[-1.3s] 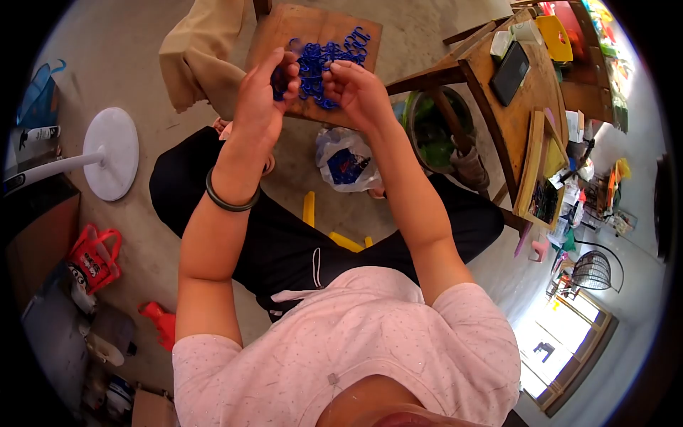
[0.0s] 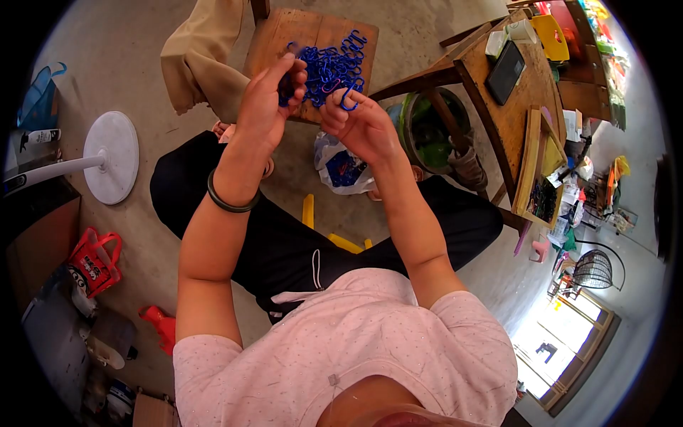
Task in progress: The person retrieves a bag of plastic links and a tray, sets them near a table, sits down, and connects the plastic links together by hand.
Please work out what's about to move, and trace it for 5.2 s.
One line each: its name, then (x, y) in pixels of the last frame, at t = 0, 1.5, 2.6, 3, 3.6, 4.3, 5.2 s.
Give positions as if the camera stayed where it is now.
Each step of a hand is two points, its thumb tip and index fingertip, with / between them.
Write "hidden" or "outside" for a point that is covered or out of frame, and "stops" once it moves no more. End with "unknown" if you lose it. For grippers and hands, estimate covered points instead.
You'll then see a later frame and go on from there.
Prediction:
bunch of blue plastic links: (286, 86) (267, 79) (278, 82) (298, 92) (265, 80) (269, 79) (275, 83)
left hand: (288, 57)/(301, 66) (264, 48)/(278, 57) (278, 52)/(291, 61) (320, 68)/(320, 73) (261, 51)/(275, 55) (266, 50)/(279, 56) (275, 53)/(286, 59)
right hand: (351, 99)/(343, 103) (325, 52)/(327, 51) (350, 53)/(343, 55) (353, 58)/(346, 58) (342, 69)/(346, 71) (336, 52)/(338, 54) (354, 64)/(344, 66)

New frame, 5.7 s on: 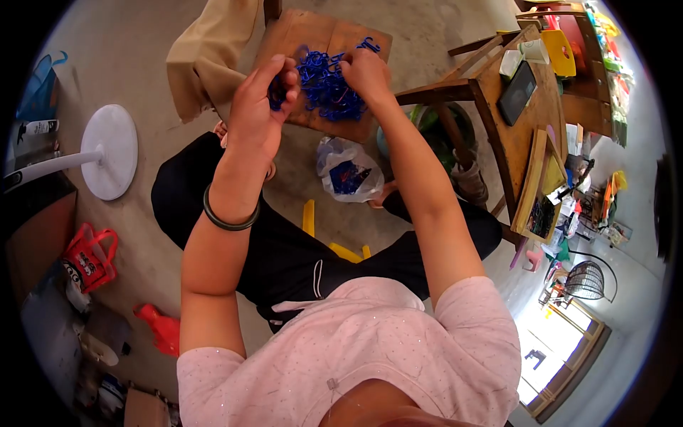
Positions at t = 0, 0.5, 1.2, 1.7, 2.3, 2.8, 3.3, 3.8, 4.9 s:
bunch of blue plastic links: (277, 92) (278, 90) (300, 99) (273, 87) (271, 87) (275, 89) stops
left hand: (277, 58)/(289, 66) (277, 57)/(290, 65) (305, 66)/(314, 74) (271, 56)/(283, 61) (269, 55)/(282, 61) (274, 57)/(286, 63) stops
right hand: (345, 64)/(349, 64) (336, 66)/(340, 65) (365, 88)/(361, 84) (331, 60)/(337, 56) (334, 56)/(337, 55) (350, 56)/(348, 51) (342, 66)/(348, 63) (344, 64)/(350, 59) (348, 84)/(350, 75)

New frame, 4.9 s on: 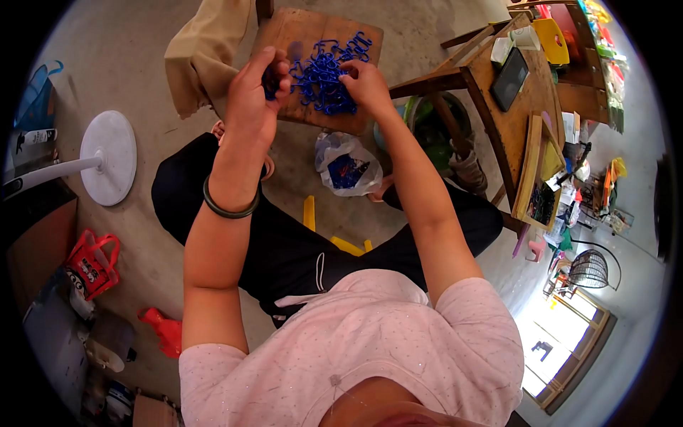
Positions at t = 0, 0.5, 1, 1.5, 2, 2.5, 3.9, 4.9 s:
bunch of blue plastic links: (271, 82) (282, 88) (297, 94) (312, 100) (313, 98) (301, 97) (272, 83) (272, 85)
blue plastic link: hidden (349, 80) (372, 92) (361, 95) hidden hidden hidden hidden
left hand: (268, 51)/(279, 57) (285, 54)/(295, 62) unknown
right hand: (342, 77)/(344, 68) (357, 78)/(348, 71) (378, 98)/(366, 84) (371, 95)/(367, 85) (383, 98)/(376, 93) (360, 91)/(358, 93) (335, 51)/(335, 46) (335, 57)/(333, 48)

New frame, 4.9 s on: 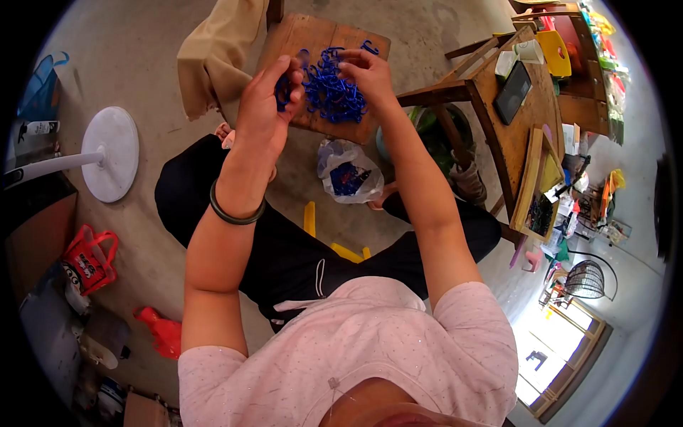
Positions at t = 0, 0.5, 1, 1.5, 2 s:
bunch of blue plastic links: (283, 92) (286, 92) (291, 93) (294, 96) (310, 104)
blue plastic link: hidden (347, 83) (367, 93) (375, 98) (357, 101)
left hand: (283, 59)/(294, 65) (286, 61)/(299, 66) (291, 63)/(304, 68) (296, 64)/(308, 71) (313, 73)/(329, 83)
right hand: (343, 66)/(341, 56) (353, 80)/(347, 73) (370, 97)/(363, 87) (379, 105)/(370, 92) (367, 105)/(362, 88)

